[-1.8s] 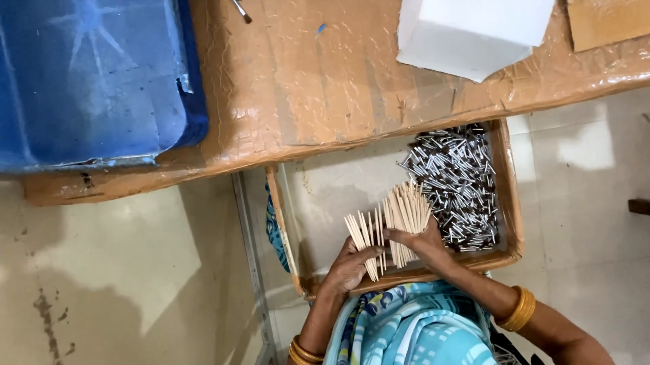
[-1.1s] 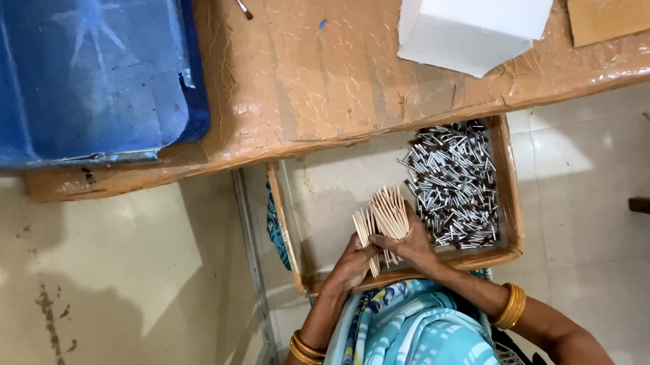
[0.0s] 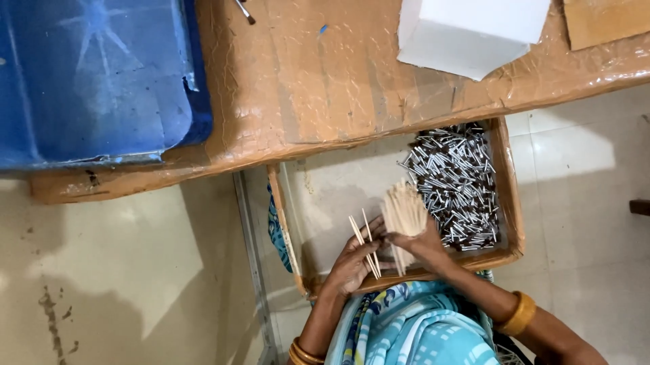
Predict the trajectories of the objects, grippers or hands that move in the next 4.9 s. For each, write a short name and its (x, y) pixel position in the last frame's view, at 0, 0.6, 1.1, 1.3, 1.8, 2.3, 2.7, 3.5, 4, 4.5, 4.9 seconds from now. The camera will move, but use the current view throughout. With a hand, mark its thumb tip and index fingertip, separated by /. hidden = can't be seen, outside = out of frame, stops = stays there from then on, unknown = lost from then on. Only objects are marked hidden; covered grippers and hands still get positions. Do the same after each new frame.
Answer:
bundle of wooden sticks: (404, 218) (386, 269) (375, 206) (377, 190) (371, 62) (383, 96) (387, 117) (366, 186) (416, 126) (394, 113) (396, 119)
left hand: (377, 243)/(381, 218) (379, 242)/(392, 230) (363, 200)/(375, 185) (338, 194)/(367, 167) (399, 121)/(370, 11) (421, 151)/(412, 69) (444, 175)/(421, 79) (354, 168)/(367, 135) (414, 180)/(346, 117) (396, 150)/(390, 113) (397, 165)/(384, 86)
right hand: (391, 238)/(395, 215) (395, 274)/(368, 247) (375, 222)/(386, 180) (364, 207)/(390, 155) (355, 116)/(355, 42) (360, 144)/(349, 89) (348, 140)/(343, 81) (371, 257)/(380, 236) (373, 127)/(387, 112) (378, 154)/(395, 129) (368, 138)/(381, 119)

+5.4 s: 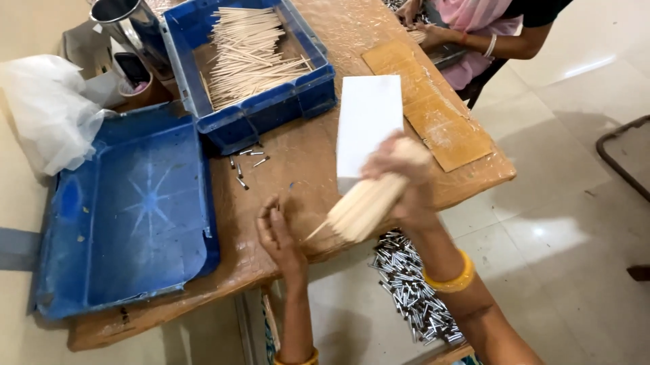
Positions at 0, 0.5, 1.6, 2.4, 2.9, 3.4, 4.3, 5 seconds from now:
bundle of wooden sticks: (376, 195) (442, 150) (453, 149) (452, 151) (449, 155) (455, 156) (456, 103) (361, 86)
white cardboard box: (370, 130) (370, 130) (370, 130) (370, 130) (370, 130) (370, 130) (265, 146) (238, 145)
left hand: (275, 214)/(272, 201) (377, 191)/(342, 174) (428, 146)/(431, 128) (458, 174)/(440, 136) (461, 179)/(444, 141) (414, 192)/(358, 169) (289, 223)/(282, 210) (300, 193)/(263, 210)
right hand: (377, 172)/(383, 152) (421, 138)/(434, 131) (428, 154)/(434, 137) (424, 155)/(438, 144) (423, 166)/(433, 147) (434, 148)/(449, 145) (468, 70)/(478, 65) (341, 81)/(352, 74)

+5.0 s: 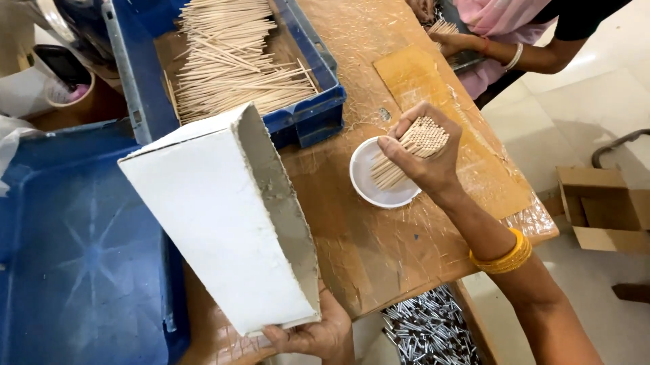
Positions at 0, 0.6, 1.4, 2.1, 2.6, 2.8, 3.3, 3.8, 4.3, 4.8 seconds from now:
bundle of wooden sticks: (411, 149) (402, 152) (536, 118) (501, 139) (535, 192) (516, 337) outside outside outside outside
white cardboard box: (232, 218) (236, 217) (365, 165) (380, 181) stops
left hand: (315, 278)/(269, 322) (297, 317)/(272, 292) (381, 251)/(311, 230) (490, 265)/(486, 229) (505, 298)/(501, 285) (459, 334)/(487, 347) outside outside outside outside
right hand: (383, 138)/(400, 131) (372, 149)/(388, 141) (544, 79)/(563, 80) (480, 121)/(497, 119) (510, 178)/(528, 175) (477, 327)/(495, 328) outside outside outside outside

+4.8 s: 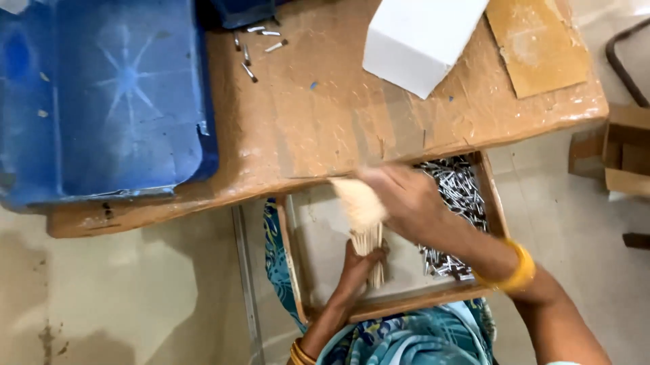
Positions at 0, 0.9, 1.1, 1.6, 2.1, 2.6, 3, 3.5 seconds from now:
bundle of wooden sticks: (368, 248) (338, 249) (342, 247) (332, 249) (334, 251) (369, 272) (329, 261) (335, 254)
smaller bunch of wooden sticks: (359, 201) (304, 115) (318, 104) stops
wooden-handled small brush: hidden hidden hidden (351, 233) (365, 237) (369, 238) (289, 222) (289, 222)
left hand: (379, 250)/(381, 240) (355, 256)/(352, 245) (360, 255)/(355, 245) (348, 255)/(346, 246) (354, 254)/(353, 251) (372, 273)/(356, 256) (345, 272)/(340, 268) (353, 255)/(353, 248)
right hand: (370, 192)/(359, 169) (314, 159)/(313, 117) (392, 177)/(390, 172) (399, 179)/(401, 177) (391, 201)/(387, 205) (382, 216)/(380, 221) (393, 200)/(389, 189) (384, 207)/(380, 210)

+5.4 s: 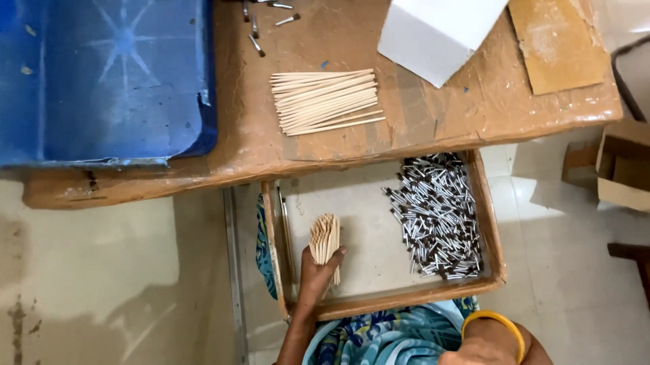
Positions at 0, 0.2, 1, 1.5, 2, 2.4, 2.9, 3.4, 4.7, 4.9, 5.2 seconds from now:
bundle of wooden sticks: (326, 243) (338, 247) (341, 252) (335, 255) (347, 262) (377, 282) (333, 268) (343, 262) (334, 265) (333, 262) (339, 257)
wooden-handled small brush: hidden hidden hidden (361, 245) (373, 255) (382, 249) (301, 260) stops
left hand: (344, 250)/(339, 239) (355, 255)/(354, 241) (360, 262)/(355, 253) (356, 259)/(352, 251) (363, 266)/(365, 259) (376, 276)/(370, 261) (351, 275)/(345, 270) (362, 265)/(363, 257) (349, 275)/(343, 264) (348, 268)/(340, 257) (359, 260)/(354, 253)

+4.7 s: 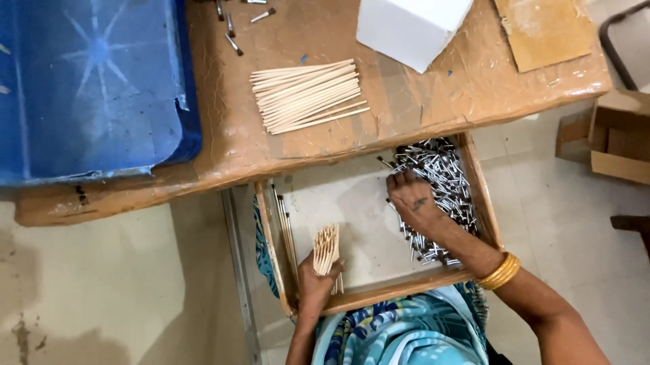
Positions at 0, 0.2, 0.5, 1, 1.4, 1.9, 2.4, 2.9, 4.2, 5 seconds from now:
bundle of wooden sticks: (327, 253) (326, 250) (330, 245) (334, 249) (352, 263) (320, 256) (326, 254) (321, 263) (321, 262) (328, 254)
wooden-handled small brush: hidden hidden (354, 236) (362, 236) (362, 227) (301, 230) stops
left hand: (342, 262)/(336, 252) (341, 256)/(332, 245) (351, 246)/(345, 240) (354, 248)/(355, 245) (358, 267)/(346, 250) (338, 260)/(335, 252) (345, 256)/(345, 251) (339, 266)/(334, 265) (339, 268)/(333, 261) (350, 256)/(347, 251)
right hand: (401, 191)/(395, 181) (403, 178)/(396, 171) (394, 185)/(389, 178) (384, 200)/(382, 208) (364, 211)/(368, 208) (360, 198)/(361, 200) (367, 212)/(368, 217) (391, 182)/(387, 168) (404, 176)/(393, 166) (372, 210)/(370, 216)

